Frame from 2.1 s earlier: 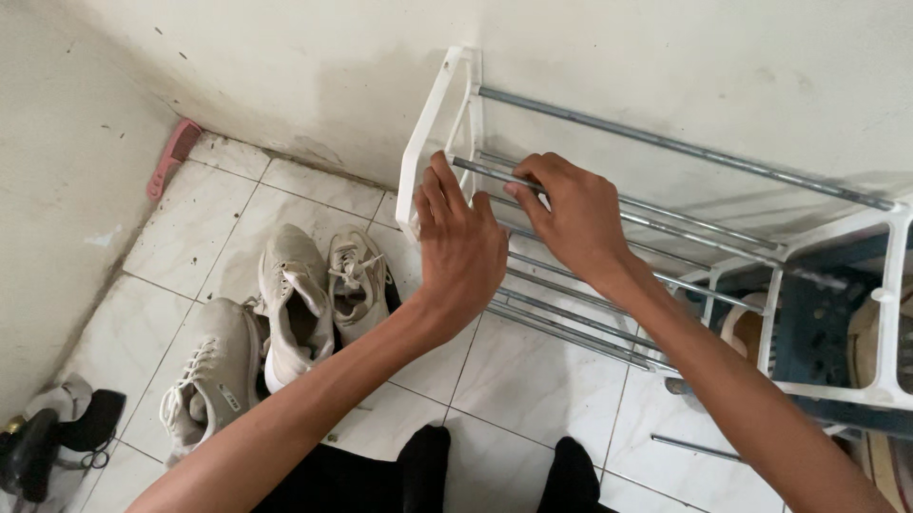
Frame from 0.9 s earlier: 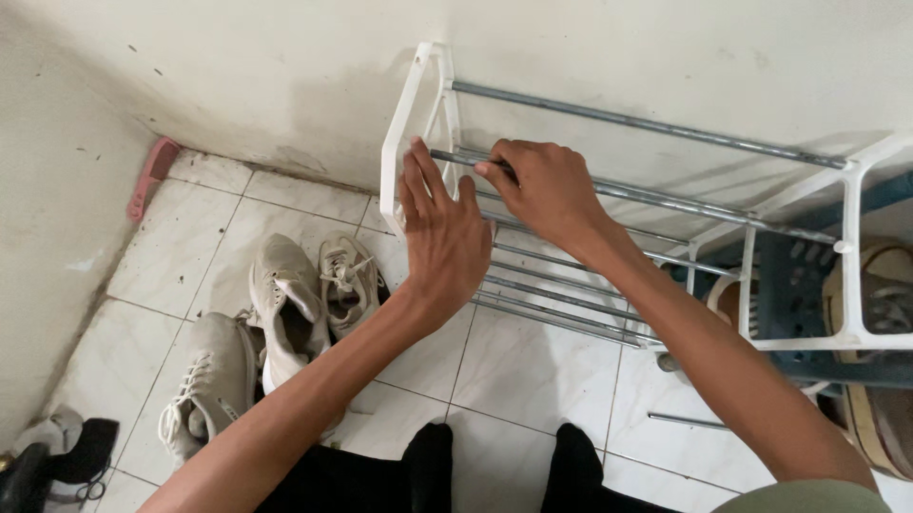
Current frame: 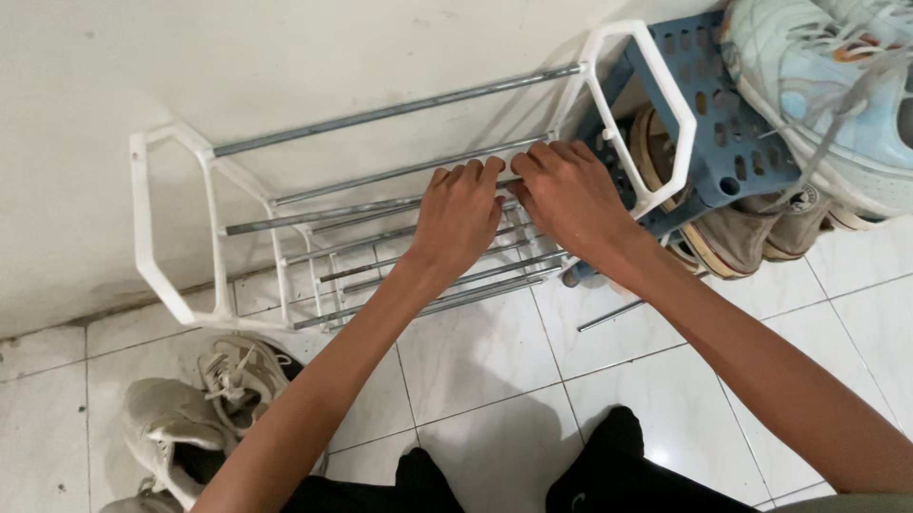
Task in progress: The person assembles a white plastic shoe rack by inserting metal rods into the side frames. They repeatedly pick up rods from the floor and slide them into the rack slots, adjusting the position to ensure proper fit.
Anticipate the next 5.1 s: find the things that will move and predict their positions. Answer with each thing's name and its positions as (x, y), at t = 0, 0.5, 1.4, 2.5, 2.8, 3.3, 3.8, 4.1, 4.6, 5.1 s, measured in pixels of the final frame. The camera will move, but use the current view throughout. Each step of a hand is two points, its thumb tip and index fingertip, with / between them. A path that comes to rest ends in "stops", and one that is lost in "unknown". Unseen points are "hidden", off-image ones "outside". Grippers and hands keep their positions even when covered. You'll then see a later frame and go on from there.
gray metal rod: (421, 198) (434, 187) (432, 178) (437, 181) (440, 183) (438, 184) (439, 184) (439, 182) (422, 184) (416, 187)
left hand: (493, 202)/(497, 172) (569, 172)/(586, 146) (547, 159)/(603, 124) (553, 155)/(616, 122) (551, 158)/(619, 122) (549, 160)/(619, 123) (553, 162)/(617, 125) (570, 158)/(601, 126) (587, 140)/(569, 146) (590, 138)/(568, 149)
right hand: (518, 190)/(522, 178) (605, 192)/(626, 156) (609, 198)/(638, 146) (616, 198)/(633, 147) (612, 196)/(633, 147) (593, 196)/(630, 144) (591, 194)/(633, 143) (602, 177)/(636, 135) (610, 157)/(618, 125) (598, 168)/(623, 120)

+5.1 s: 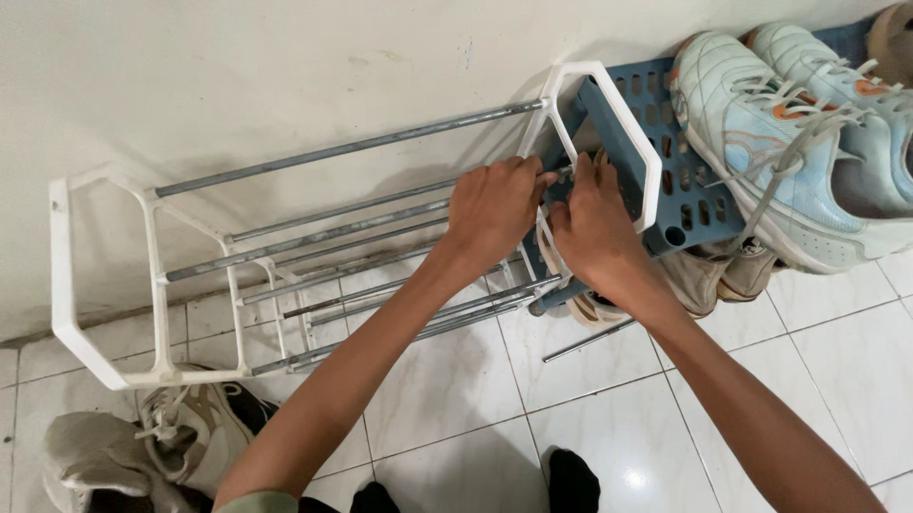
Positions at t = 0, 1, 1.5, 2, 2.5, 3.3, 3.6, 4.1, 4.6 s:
gray metal rod: (367, 224) (400, 202) (400, 198) (382, 200) (381, 202) (364, 178) stops
left hand: (551, 177)/(531, 185) (448, 212)/(426, 214) (449, 204)/(427, 206) (480, 199)/(468, 196) (484, 196)/(463, 199) (682, 308)/(649, 293) (697, 356)/(697, 348) (658, 349)/(682, 347) (620, 371)/(634, 370)
right hand: (560, 205)/(587, 158) (463, 207)/(466, 196) (457, 202)/(469, 203) (524, 223)/(582, 161) (520, 230)/(573, 164) (620, 311)/(629, 317) (674, 366)/(687, 389) (697, 385)/(710, 394) (679, 378)/(692, 390)

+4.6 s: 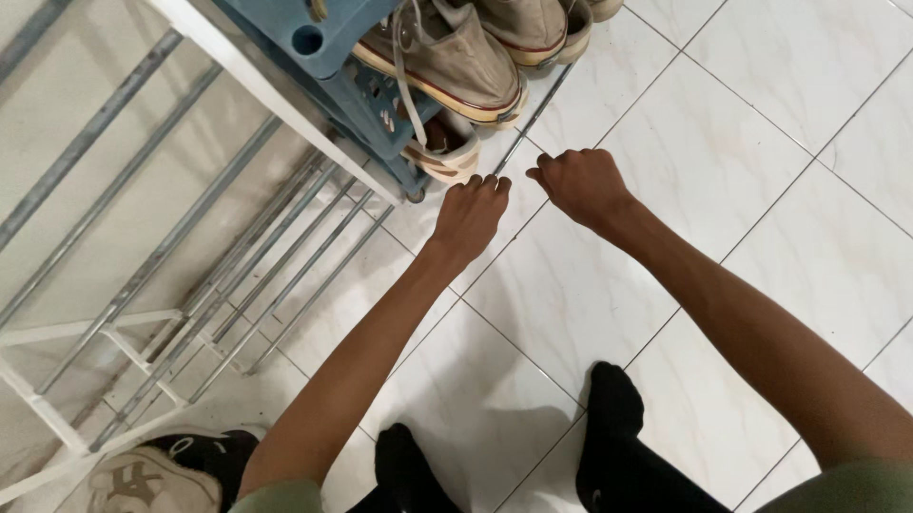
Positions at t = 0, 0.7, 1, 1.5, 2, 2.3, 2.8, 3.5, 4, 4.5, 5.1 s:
gray metal rod: (519, 140) (524, 145) (554, 144) (568, 149) (475, 180) (326, 220) (133, 304) (129, 275) (113, 284) (107, 281) (124, 302)
left hand: (481, 207)/(492, 197) (483, 217)/(488, 196) (492, 220)/(498, 198) (478, 215)/(483, 193) (350, 267)/(357, 240) (177, 340)/(162, 321) (9, 463)/outside outside outside outside outside
right hand: (534, 176)/(557, 179) (539, 171)/(540, 157) (537, 170)/(528, 157) (529, 182)/(526, 176) (413, 237)/(412, 223) (242, 295)/(232, 284) (25, 421)/(37, 397) (27, 411)/(50, 378) (9, 420)/(32, 392) outside/(25, 399) (18, 443)/(48, 393)

